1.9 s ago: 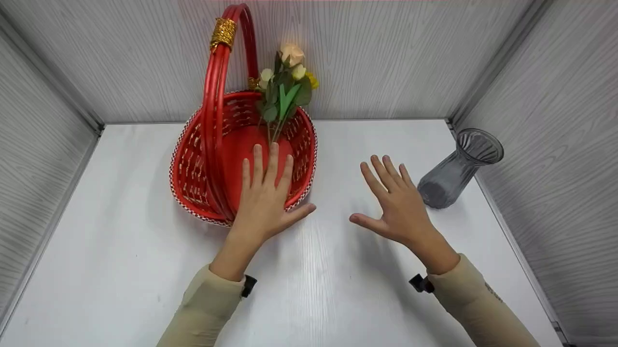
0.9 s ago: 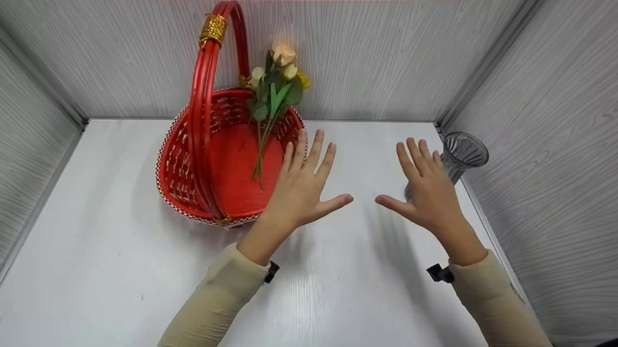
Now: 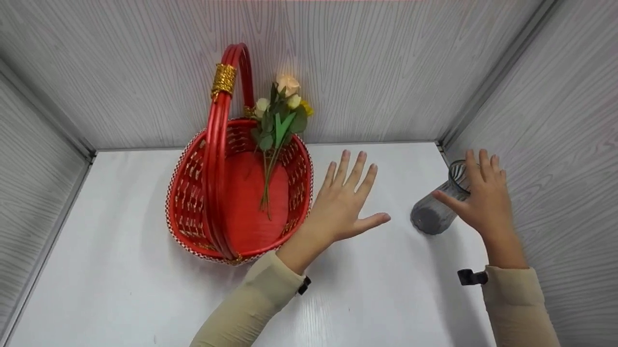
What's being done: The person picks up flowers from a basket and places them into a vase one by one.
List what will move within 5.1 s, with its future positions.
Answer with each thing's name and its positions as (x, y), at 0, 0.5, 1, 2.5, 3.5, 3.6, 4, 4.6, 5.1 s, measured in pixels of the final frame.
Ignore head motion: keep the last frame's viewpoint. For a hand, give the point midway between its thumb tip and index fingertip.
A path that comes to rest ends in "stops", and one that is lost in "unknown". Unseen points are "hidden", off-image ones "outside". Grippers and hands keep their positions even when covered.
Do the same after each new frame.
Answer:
gray ribbed glass vase: (447, 200) (447, 200) (447, 200) (442, 197) (427, 196) (425, 195) (420, 194) (409, 193) (398, 191)
left hand: (379, 188) (423, 176) unknown
right hand: (446, 171) (456, 167) (462, 172) (458, 174) (443, 170) (441, 170) (439, 169) (427, 167) (415, 164)

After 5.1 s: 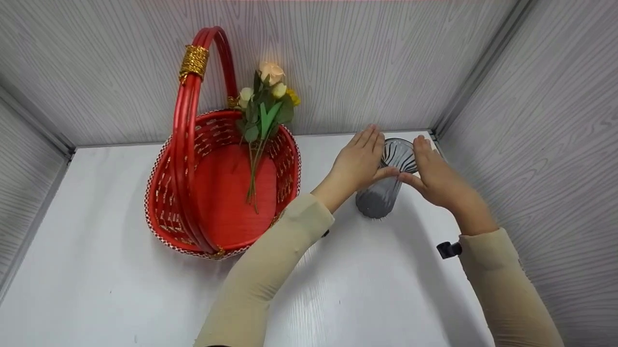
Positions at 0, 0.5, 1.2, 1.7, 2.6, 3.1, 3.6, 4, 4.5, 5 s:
gray ribbed glass vase: (386, 180) (378, 180) (368, 177) (359, 176) (346, 175) (340, 172) stops

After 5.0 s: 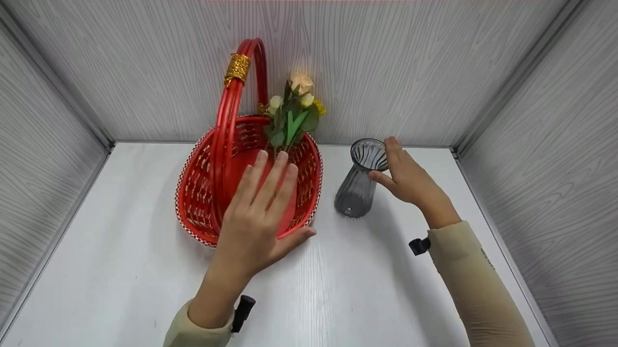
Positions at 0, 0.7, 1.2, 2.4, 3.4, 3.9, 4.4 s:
left hand: (302, 194) (220, 176) (181, 172) (201, 187) (202, 190) (199, 189) (205, 197)

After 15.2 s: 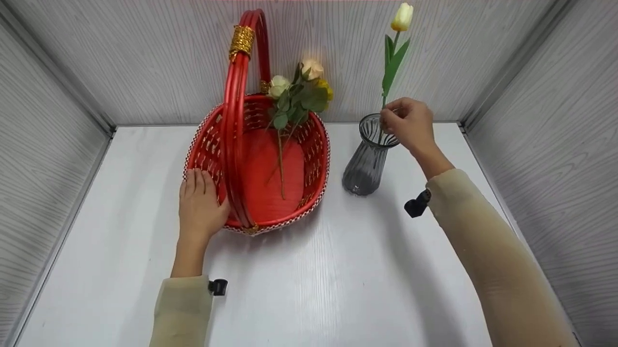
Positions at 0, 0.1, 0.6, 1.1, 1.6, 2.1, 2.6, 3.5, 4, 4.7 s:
pale yellow tulip with green leaves: (385, 93) (381, 96) (374, 105) (370, 111) (374, 123) stops
right hand: (379, 108) (377, 110) (375, 117) (373, 125) (374, 130) (365, 121) (301, 133) (269, 123) (271, 124) (267, 128)

